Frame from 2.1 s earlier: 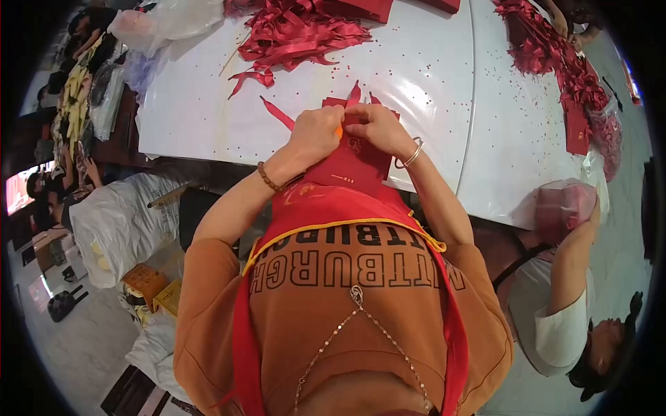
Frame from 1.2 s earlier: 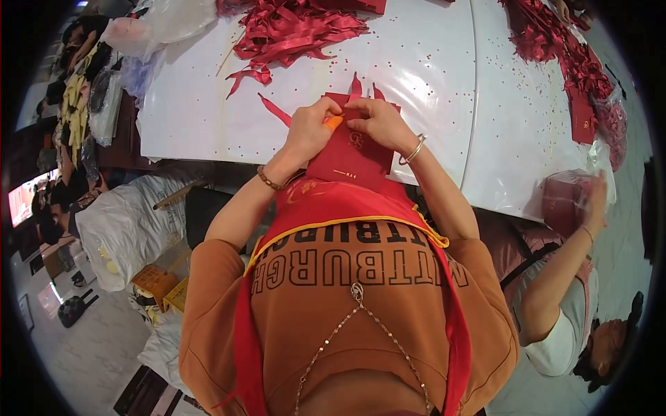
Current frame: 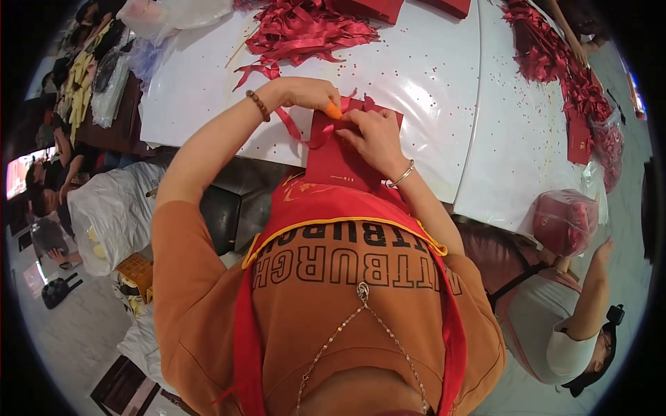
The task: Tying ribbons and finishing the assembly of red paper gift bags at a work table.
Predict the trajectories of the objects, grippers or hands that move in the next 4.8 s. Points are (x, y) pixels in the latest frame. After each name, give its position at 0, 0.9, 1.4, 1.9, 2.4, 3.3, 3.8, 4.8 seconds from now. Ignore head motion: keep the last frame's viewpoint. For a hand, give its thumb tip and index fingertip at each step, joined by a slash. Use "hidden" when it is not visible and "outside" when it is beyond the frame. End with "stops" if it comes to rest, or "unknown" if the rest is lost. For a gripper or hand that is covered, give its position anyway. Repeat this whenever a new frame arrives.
red satin ribbon: (299, 136) (303, 116) (284, 98) (340, 103) (313, 115) (310, 116) (308, 121) (320, 141)
left hand: (333, 119)/(326, 120) (283, 127)/(278, 120) (213, 88)/(226, 73) (336, 113)/(337, 110) (365, 128)/(368, 123) (362, 126)/(364, 115) (360, 126)/(362, 119) (357, 119)/(343, 116)

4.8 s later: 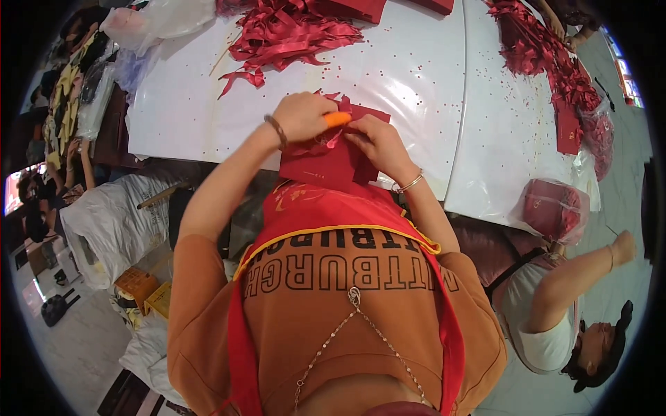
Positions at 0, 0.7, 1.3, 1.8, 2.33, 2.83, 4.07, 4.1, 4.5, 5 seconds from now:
red paper gift bag: (323, 149) (316, 144) (317, 145) (317, 147) (328, 143) (223, 107) (202, 132) stops
red satin ribbon: (307, 147) (298, 143) (300, 144) (325, 85) (324, 97) (215, 63) (205, 93) stops
red satin ribbon: hidden hidden hidden hidden hidden hidden (303, 68) (308, 74) (305, 89) (284, 149)
left hand: (343, 122)/(329, 120) (320, 74)/(317, 75) (340, 99)/(341, 92) (334, 58)/(329, 64) (314, 114)/(318, 107) (209, 106)/(203, 87) (302, 110)/(293, 104) (307, 122)/(299, 115) (294, 96)/(297, 89) (289, 94)/(302, 87)
right hand: (352, 138)/(351, 129) (350, 139)/(350, 132) (348, 138)/(347, 130) (336, 143)/(349, 107) (349, 119)/(357, 110) (339, 110)/(342, 97) (330, 101)/(320, 101) (328, 97)/(316, 97) (306, 105)/(303, 107) (337, 126)/(347, 103)

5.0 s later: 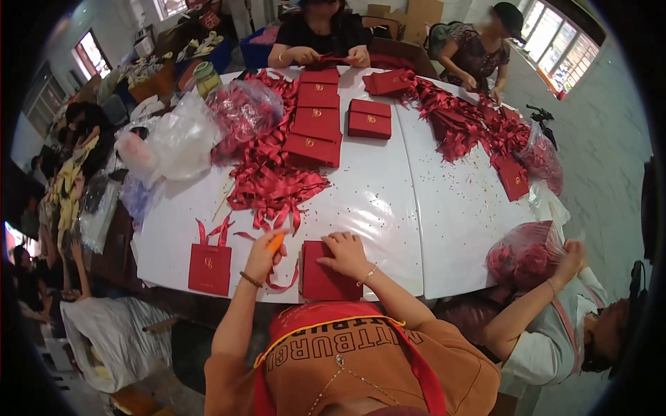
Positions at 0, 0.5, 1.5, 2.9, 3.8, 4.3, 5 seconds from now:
red satin ribbon: (283, 283) (306, 262) (279, 276) (318, 249) (298, 281) (285, 272) (305, 263)
left hand: (280, 239)/(289, 232) (305, 269)/(306, 264) (314, 256)/(313, 253) (318, 253)/(320, 242) (314, 253)/(309, 249) (317, 251)/(314, 253) (298, 274)/(293, 260)
right hand: (320, 259)/(324, 239) (315, 266)/(319, 254) (325, 259)/(321, 248) (329, 259)/(323, 248) (326, 261)/(327, 250) (325, 264)/(324, 256) (327, 255)/(331, 247)

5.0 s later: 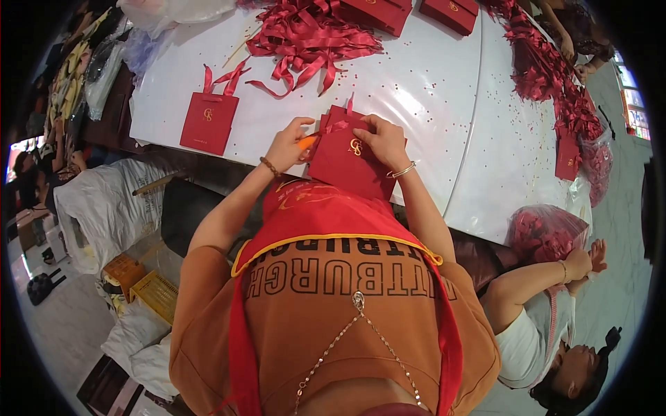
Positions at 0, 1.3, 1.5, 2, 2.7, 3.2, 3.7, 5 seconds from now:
red paper gift bag: (353, 154) (346, 155) (344, 155) (340, 153) (340, 163) (335, 154) (347, 163) (332, 154)
red satin ribbon: (325, 131) (324, 134) (341, 105) (341, 110) (292, 143) (298, 140) (314, 136) (304, 144)
left hand: (313, 143)/(311, 124) (339, 106)/(342, 102) (344, 116)/(345, 111) (340, 124)/(342, 119) (347, 137)/(348, 132) (346, 129)/(345, 132) (365, 139)/(363, 137) (354, 126)/(347, 132)
right hand: (355, 130)/(362, 123) (343, 132)/(349, 120) (343, 137)/(348, 123) (365, 141)/(374, 131) (356, 141)/(362, 128) (357, 134)/(356, 123) (370, 142)/(367, 135) (363, 145)/(367, 135)

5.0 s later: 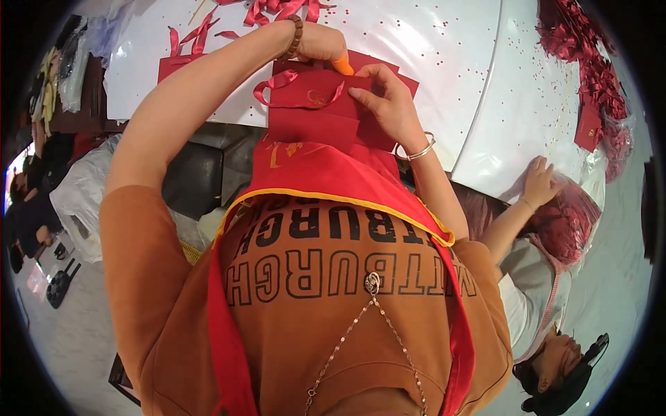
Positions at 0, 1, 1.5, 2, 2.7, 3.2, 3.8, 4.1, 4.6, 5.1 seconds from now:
red paper gift bag: (315, 104) (320, 107) (319, 110) (349, 81) (247, 45) (354, 89) (359, 103) (358, 102) (352, 100) (354, 98)
red satin ribbon: (281, 96) (304, 99) (299, 95) (395, 24) (276, 6) (381, 15) (370, 48) (369, 49) (352, 42) (360, 43)
red satin ribbon: hidden hidden hidden hidden hidden (340, 15) (312, 8) (285, 46) (263, 75) (280, 85)
left hand: (341, 70)/(333, 77) (336, 18)/(332, 21) (354, 58)/(339, 57) outside (283, 37)/(323, 40) (333, 57)/(332, 40) (319, 26)/(309, 24) (284, 91)/(282, 88) (285, 37)/(270, 33) (278, 43)/(280, 33)
right hand: (353, 92)/(357, 78) (360, 91)/(364, 81) (350, 93)/(354, 82) (388, 74)/(399, 56) (425, 89)/(433, 75) (404, 72)/(405, 54) (398, 87)/(417, 65) (343, 97)/(342, 89) (355, 74)/(357, 62) (353, 78)/(355, 63)

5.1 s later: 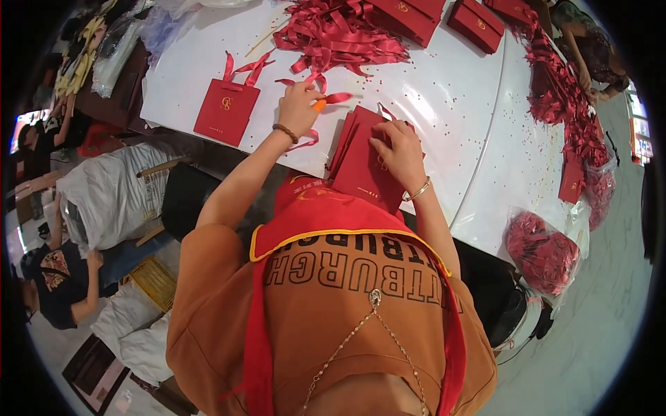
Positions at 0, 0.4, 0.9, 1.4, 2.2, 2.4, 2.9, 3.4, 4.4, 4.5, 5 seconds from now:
red satin ribbon: (312, 135) (316, 130) (291, 149) (294, 148) (296, 147) (295, 147) (302, 140) (344, 139) (355, 141) (355, 141) (319, 130)
left hand: (317, 98)/(320, 89) (327, 109)/(339, 88) (358, 134)/(367, 130) (365, 140)/(363, 134) (364, 133)/(367, 128) (367, 132)/(369, 129) (370, 137)/(373, 129) (360, 121)/(349, 120) (331, 170)/(338, 121) (329, 169)/(337, 122) (261, 141)/(278, 110)

